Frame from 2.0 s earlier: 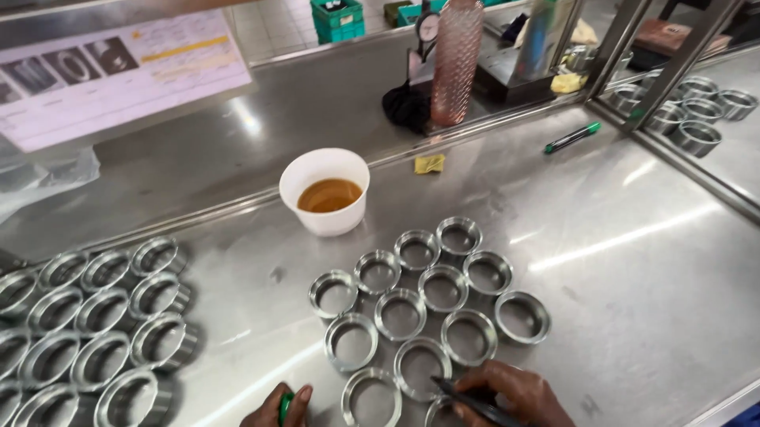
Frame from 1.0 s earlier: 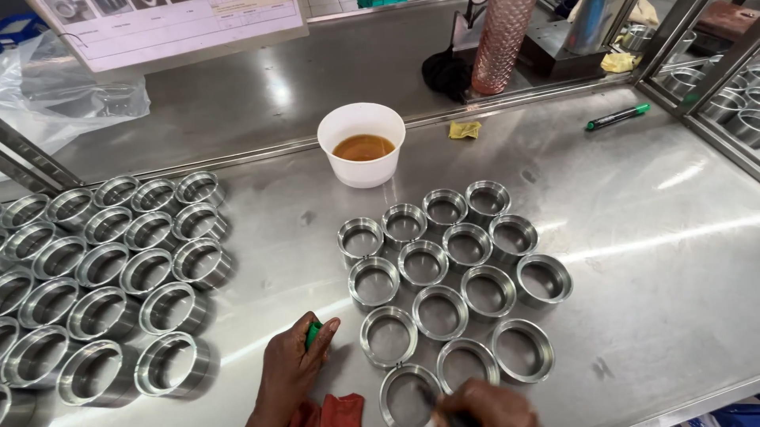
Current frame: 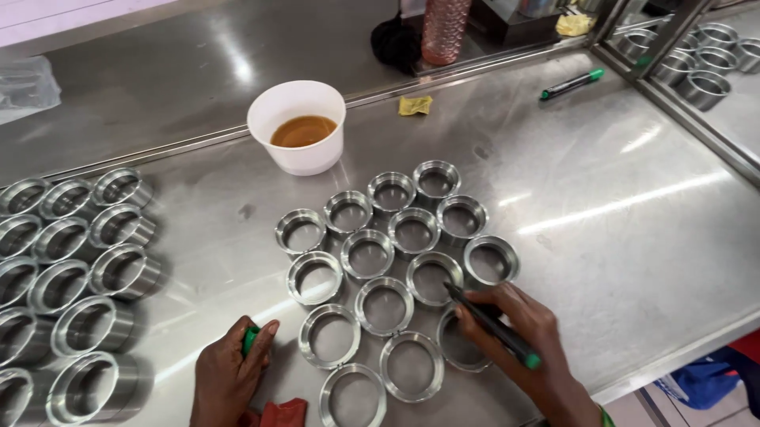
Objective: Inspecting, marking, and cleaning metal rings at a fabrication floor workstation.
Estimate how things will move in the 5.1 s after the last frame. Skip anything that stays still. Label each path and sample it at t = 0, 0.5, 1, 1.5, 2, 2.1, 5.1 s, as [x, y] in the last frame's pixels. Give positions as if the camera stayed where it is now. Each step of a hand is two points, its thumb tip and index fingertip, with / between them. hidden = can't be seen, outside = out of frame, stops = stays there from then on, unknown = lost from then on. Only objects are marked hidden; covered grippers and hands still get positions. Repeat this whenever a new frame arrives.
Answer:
black marker with green end: [492, 325] [492, 336] [529, 317] [558, 343] [536, 381] [510, 384] hidden
green marker cap: [251, 340] [245, 341] [222, 341] [302, 359] [424, 391] [417, 401] hidden
small yellow cloth: [414, 106] [414, 106] [414, 106] [414, 106] [414, 106] [414, 106] [274, 67]
left hand: [274, 327]/[260, 345] [270, 327]/[257, 351] [241, 323]/[244, 352] [319, 355]/[303, 348] [432, 410]/[426, 370] [425, 424]/[420, 378] unknown
right hand: [464, 317]/[475, 303] [469, 325]/[476, 306] [501, 302]/[506, 288] [527, 321]/[537, 315] [504, 353]/[519, 375] [463, 364]/[485, 391] [282, 78]/[269, 59]

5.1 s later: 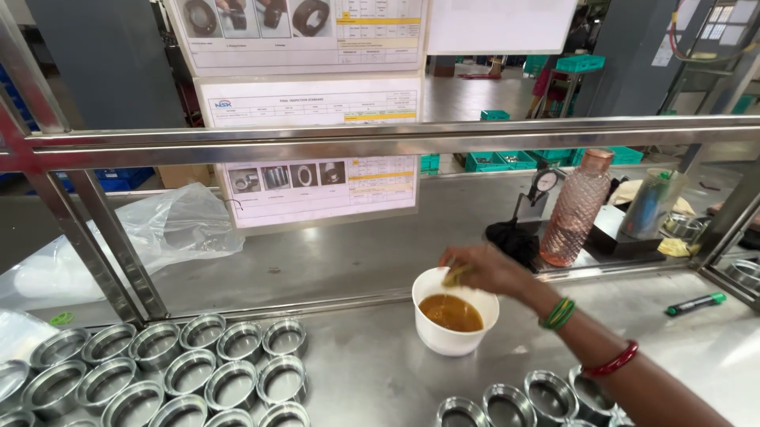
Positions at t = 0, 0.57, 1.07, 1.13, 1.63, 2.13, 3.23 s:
small yellow cloth: [456, 275] [520, 317] outside outside outside outside outside
right hand: [454, 281]/[444, 266] [510, 309]/[505, 284] outside outside outside outside outside

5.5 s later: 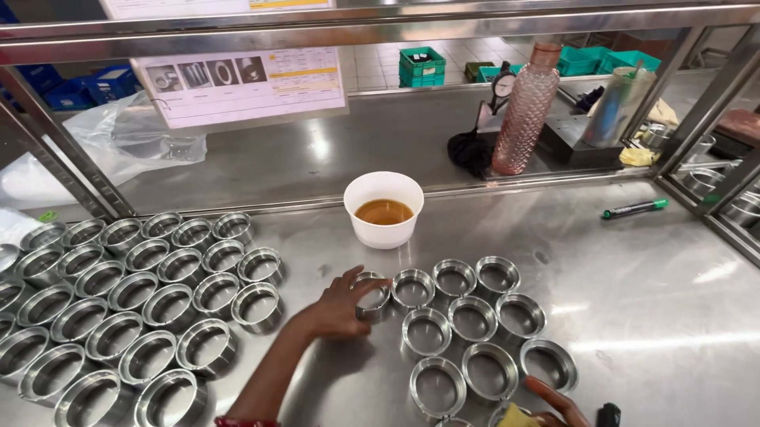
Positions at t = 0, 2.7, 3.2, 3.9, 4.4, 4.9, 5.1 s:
small yellow cloth: [518, 418] [448, 426] [533, 424] outside outside outside outside
steel ring: [370, 293] [304, 238] stops
steel ring: [412, 289] outside [331, 287] stops
steel ring: [426, 331] [426, 331] [444, 339] outside [317, 341] stops
steel ring: [438, 387] [438, 387] [438, 387] [438, 387] [458, 390] outside outside
left hand: [361, 324]/[377, 271] outside/[409, 388] [428, 369]/[467, 315] outside/[425, 404] [443, 424]/[482, 358] outside outside/[432, 419]
right hand: [532, 412]/[529, 380] [471, 410]/[449, 378] [555, 422]/[560, 374] [484, 419]/[457, 381] [569, 423]/[576, 381] outside/[459, 412] [497, 416]/[464, 400]

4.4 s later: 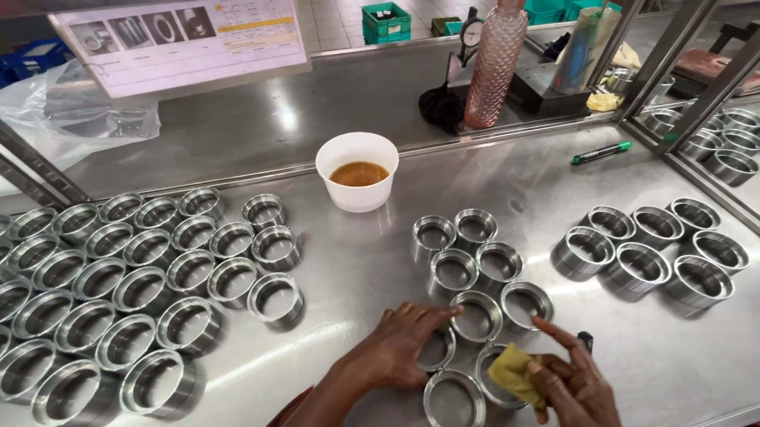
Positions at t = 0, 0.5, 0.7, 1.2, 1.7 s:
small yellow cloth: [515, 372] [477, 398] [458, 411] [558, 391] hidden
steel ring: [432, 346] [431, 409] [424, 408] [319, 307] [319, 307]
left hand: [421, 380]/[454, 314] [423, 416]/[421, 390] [409, 397]/[412, 377] [452, 418]/[470, 362] [455, 406]/[448, 383]
right hand: [539, 364]/[545, 326] [488, 386]/[434, 368] [473, 366]/[441, 355] [581, 376]/[591, 338] [483, 400]/[473, 366]

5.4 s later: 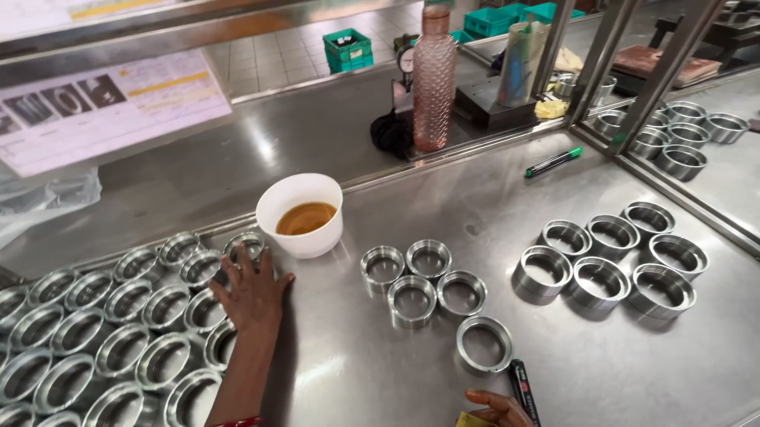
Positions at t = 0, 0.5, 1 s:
steel ring: [382, 267] [391, 259] [380, 361]
left hand: [292, 277]/[264, 249] [388, 294]/[408, 239] [398, 395]/[390, 333]

